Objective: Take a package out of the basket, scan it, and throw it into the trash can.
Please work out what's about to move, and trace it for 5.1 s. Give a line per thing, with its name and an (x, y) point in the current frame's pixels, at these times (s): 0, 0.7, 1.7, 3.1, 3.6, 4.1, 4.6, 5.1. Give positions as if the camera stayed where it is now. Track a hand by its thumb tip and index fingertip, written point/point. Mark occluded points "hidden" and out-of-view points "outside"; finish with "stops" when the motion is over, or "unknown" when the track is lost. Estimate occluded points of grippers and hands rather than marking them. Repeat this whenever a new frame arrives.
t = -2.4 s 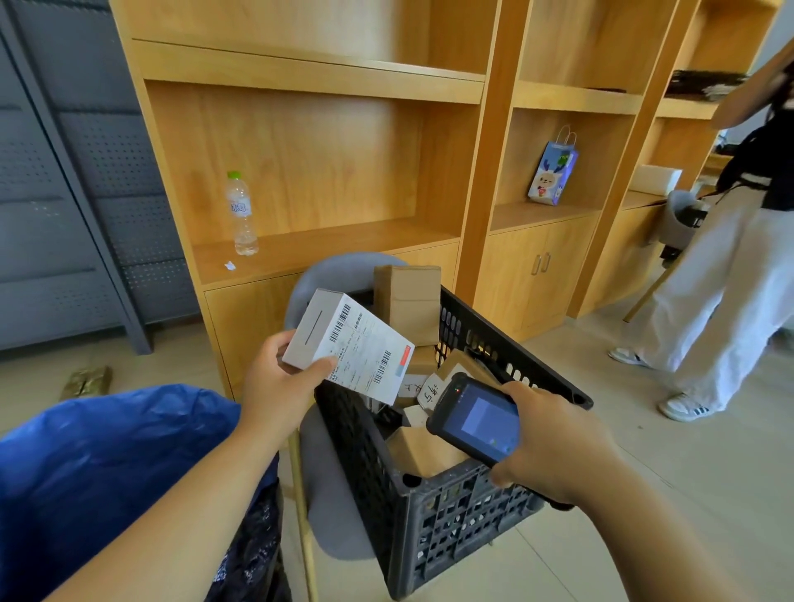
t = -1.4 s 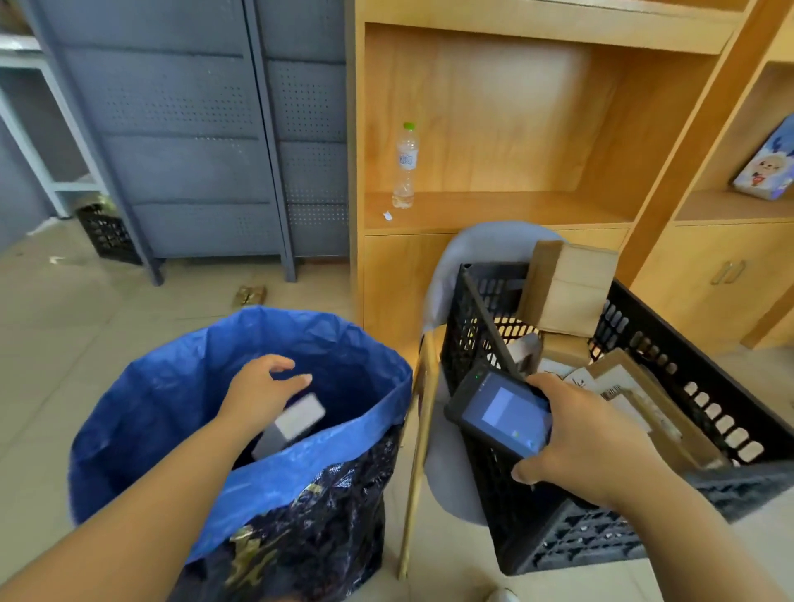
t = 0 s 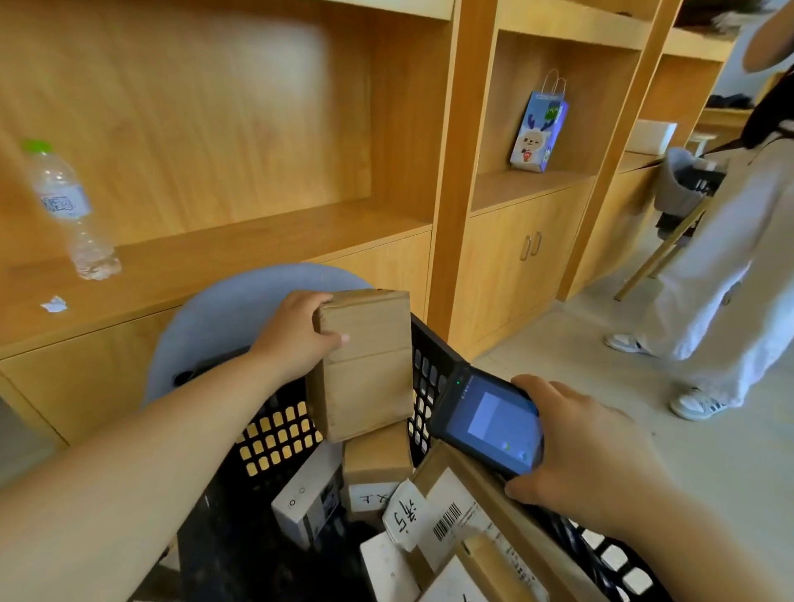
black handheld scanner: (493, 422) outside outside hidden hidden hidden hidden hidden
large brown cardboard box: (362, 362) (396, 467) (425, 441) hidden hidden hidden hidden hidden
left hand: (349, 333)/(331, 294) (385, 519)/(349, 437) (429, 520)/(346, 416) outside outside unknown
right hand: (501, 476)/(506, 378) outside/(682, 549) outside/(708, 589) unknown

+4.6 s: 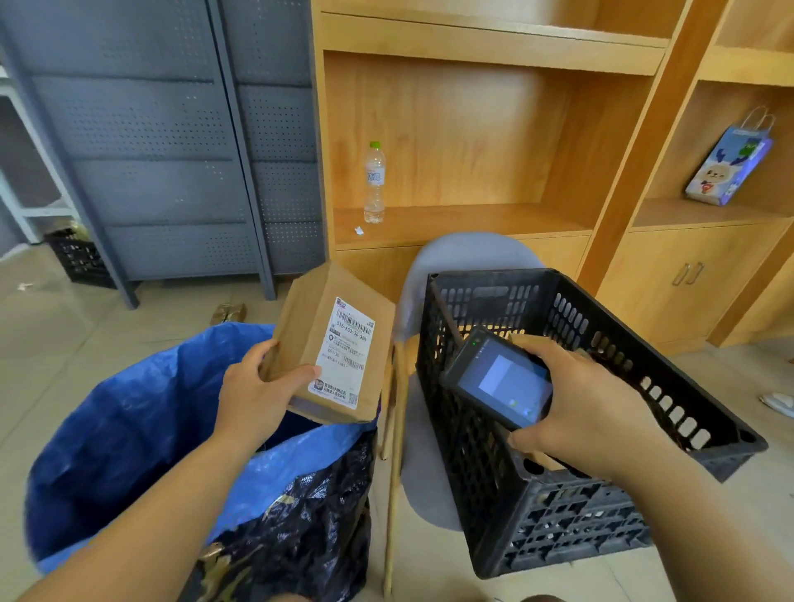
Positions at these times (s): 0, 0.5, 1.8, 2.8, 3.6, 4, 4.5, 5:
black handheld scanner: (500, 379) (494, 389) (727, 425) (750, 424) (758, 433) (696, 426) (660, 419) (541, 395)
large brown cardboard box: (331, 344) (193, 444) hidden hidden hidden hidden hidden hidden
small brown box with torn label: hidden hidden (564, 452) (621, 389) (628, 386) (557, 336) (520, 325) (376, 365)
left hand: (314, 368)/(284, 338) (302, 422)/(265, 428) (558, 457)/(552, 433) (609, 433)/(604, 360) (611, 425)/(586, 347) (533, 381)/(516, 302) (499, 372)/(482, 290) (375, 416)/(328, 339)
right hand: (509, 440)/(516, 348) (499, 448)/(507, 357) (723, 473)/(751, 409) (738, 476)/(776, 417) (754, 488)/(789, 425) (703, 482)/(719, 400) (671, 481)/(685, 394) (548, 455)/(555, 367)

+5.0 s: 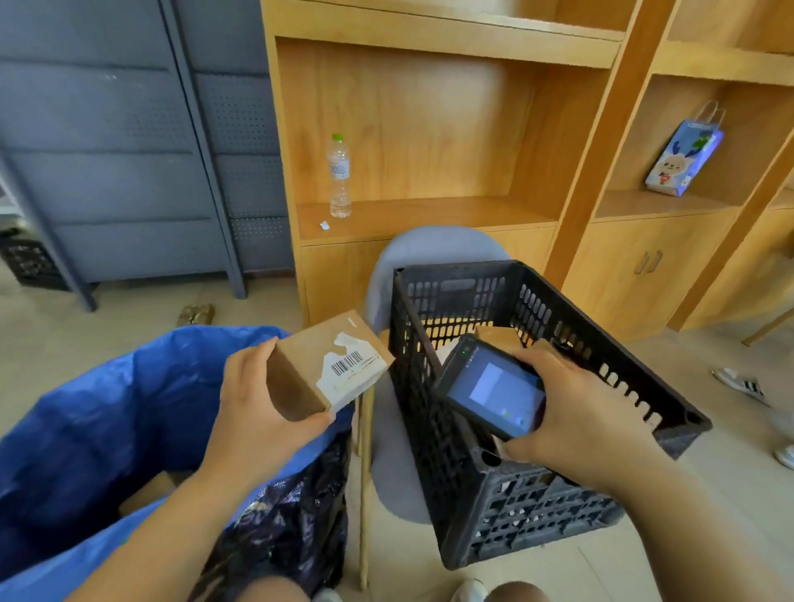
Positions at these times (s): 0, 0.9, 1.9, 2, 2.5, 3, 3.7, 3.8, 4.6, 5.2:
black handheld scanner: (493, 389) (547, 382) (675, 400) (675, 402) (677, 401) (678, 406) (624, 413) (613, 417) (576, 397) (404, 391)
flat brown box with taped label: (530, 435) (530, 435) (545, 436) (540, 435) (558, 386) (532, 388) (502, 313) (495, 302) (454, 304) (183, 404)
left hand: (329, 418)/(279, 340) (383, 392)/(374, 393) (578, 437)/(560, 403) (572, 436)/(551, 391) (541, 382)/(545, 344) (533, 360)/(528, 363) (479, 326)/(470, 303) (470, 324)/(455, 302) (418, 322)/(403, 303) (204, 405)/(188, 418)
right hand: (498, 449)/(506, 360) (544, 445)/(563, 354) (668, 443)/(697, 387) (667, 446)/(697, 389) (670, 449)/(703, 385) (670, 455)/(703, 390) (625, 467)/(651, 388) (616, 472)/(638, 395) (579, 453)/(603, 372) (407, 451)/(420, 365)

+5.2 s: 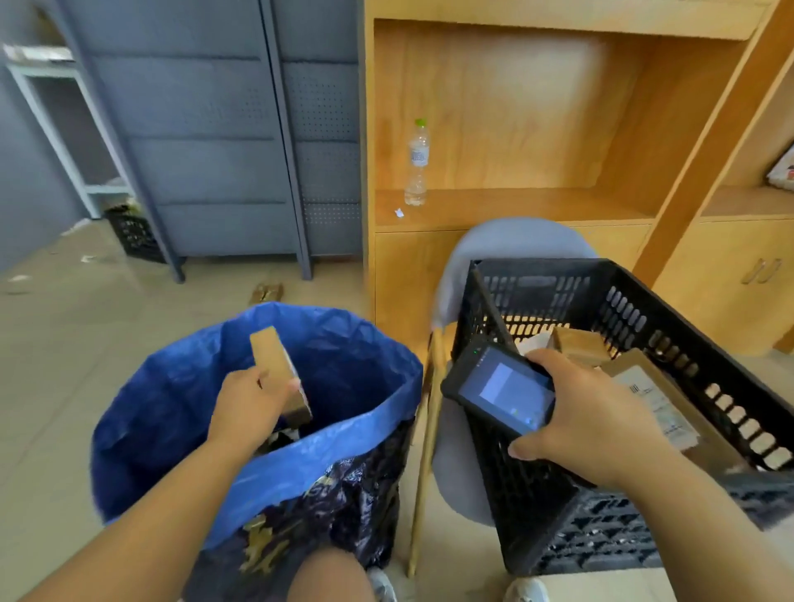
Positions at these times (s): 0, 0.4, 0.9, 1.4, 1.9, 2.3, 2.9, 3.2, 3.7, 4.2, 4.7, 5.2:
black handheld scanner: (502, 389) (602, 392) outside outside outside outside (783, 471) (777, 468) (721, 435) (513, 373) (574, 379) (769, 393)
flat brown box with taped label: (280, 375) (314, 409) hidden hidden hidden hidden hidden hidden hidden hidden hidden hidden
long brown box with red-marked label: (658, 410) (658, 410) (658, 410) (657, 432) (649, 416) (653, 357) (626, 331) (627, 317) (592, 302) (345, 315) hidden hidden
left hand: (296, 378)/(280, 389) (413, 387)/(405, 394) (638, 385)/(625, 375) (675, 447)/(711, 419) (652, 403)/(692, 404) (635, 335)/(619, 314) (602, 309)/(569, 298) (604, 299)/(569, 286) (557, 286)/(522, 267) (333, 315)/(309, 285) (402, 387)/(389, 379) (599, 366)/(591, 360)
right hand: (505, 451)/(520, 363) (599, 457)/(620, 368) outside outside outside outside (789, 541)/outside (785, 541)/outside (723, 503)/(758, 415) (516, 431)/(536, 348) (573, 437)/(594, 347) (754, 442)/outside

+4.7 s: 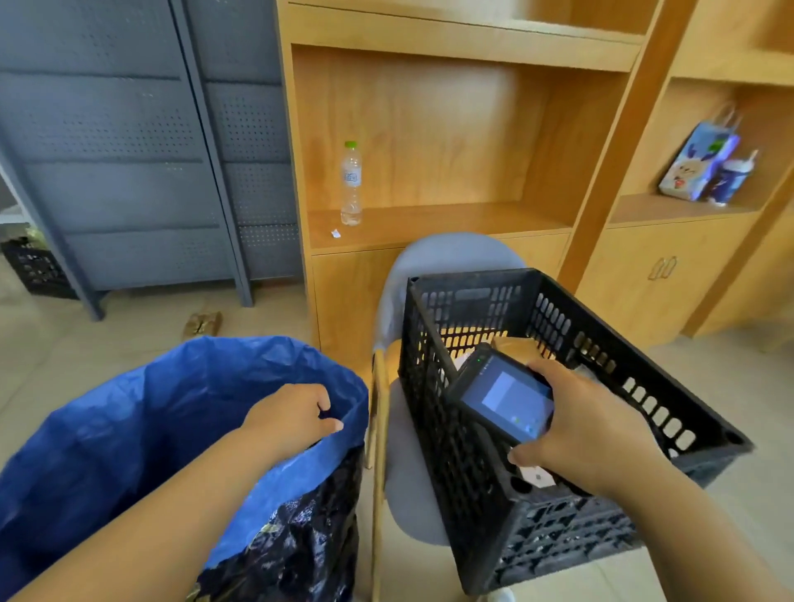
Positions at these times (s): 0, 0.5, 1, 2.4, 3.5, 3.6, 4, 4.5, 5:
black handheld scanner: (502, 396) (670, 388) (741, 403) (712, 430) (588, 378) (541, 370) (412, 386) (532, 380) (720, 411)
black plastic mailer with white label: (631, 400) (631, 400) (617, 412) (575, 385) (455, 341) (387, 353) (189, 428) hidden hidden
left hand: (341, 419)/(328, 412) (530, 375)/(522, 370) (612, 416)/(627, 385) (535, 352)/(526, 354) (401, 318)/(390, 324) (338, 327)/(327, 335) (219, 413)/(211, 405) (361, 418)/(353, 428) (555, 409)/(553, 405)
right hand: (505, 455)/(519, 362) (662, 436)/(697, 372) (728, 444)/(769, 391) (717, 488)/(745, 405) (586, 439)/(617, 346) (540, 431)/(566, 338) (414, 449)/(432, 358) (529, 438)/(554, 347) (704, 461)/(748, 402)

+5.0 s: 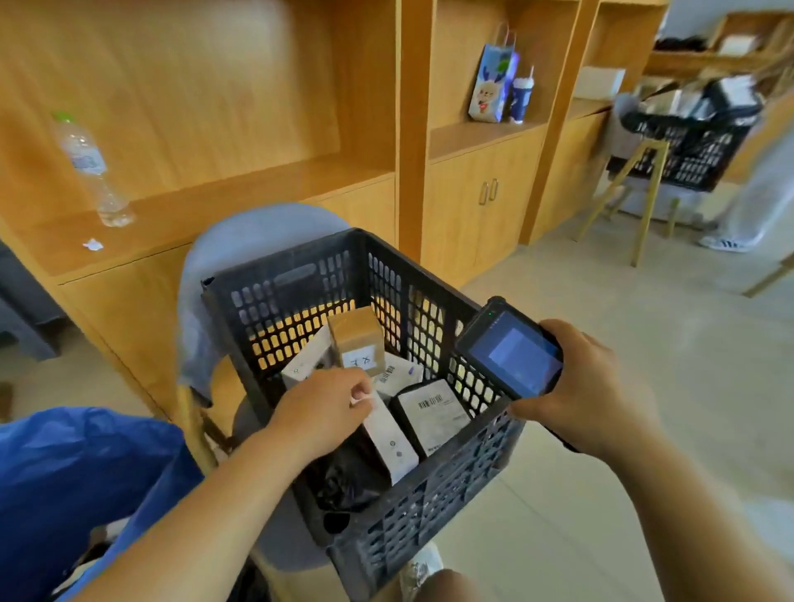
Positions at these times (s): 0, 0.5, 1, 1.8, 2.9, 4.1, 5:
black handheld scanner: (512, 350) (499, 353) (498, 358) (442, 404) (523, 356) (511, 387) (293, 447)
long white box with shipping label: (386, 437) (383, 433) (392, 408) (265, 366) (428, 399) (366, 326) (39, 454)
left hand: (376, 396)/(375, 392) (396, 437)/(411, 436) (378, 413)/(397, 402) (254, 370)/(197, 327) (394, 404)/(443, 388) (356, 364)/(328, 326) (62, 520)/(1, 460)
right hand: (507, 408)/(533, 331) (497, 399)/(520, 333) (499, 402)/(524, 331) (443, 480)/(479, 353) (518, 411)/(544, 337) (512, 454)/(540, 345) (298, 544)/(317, 386)

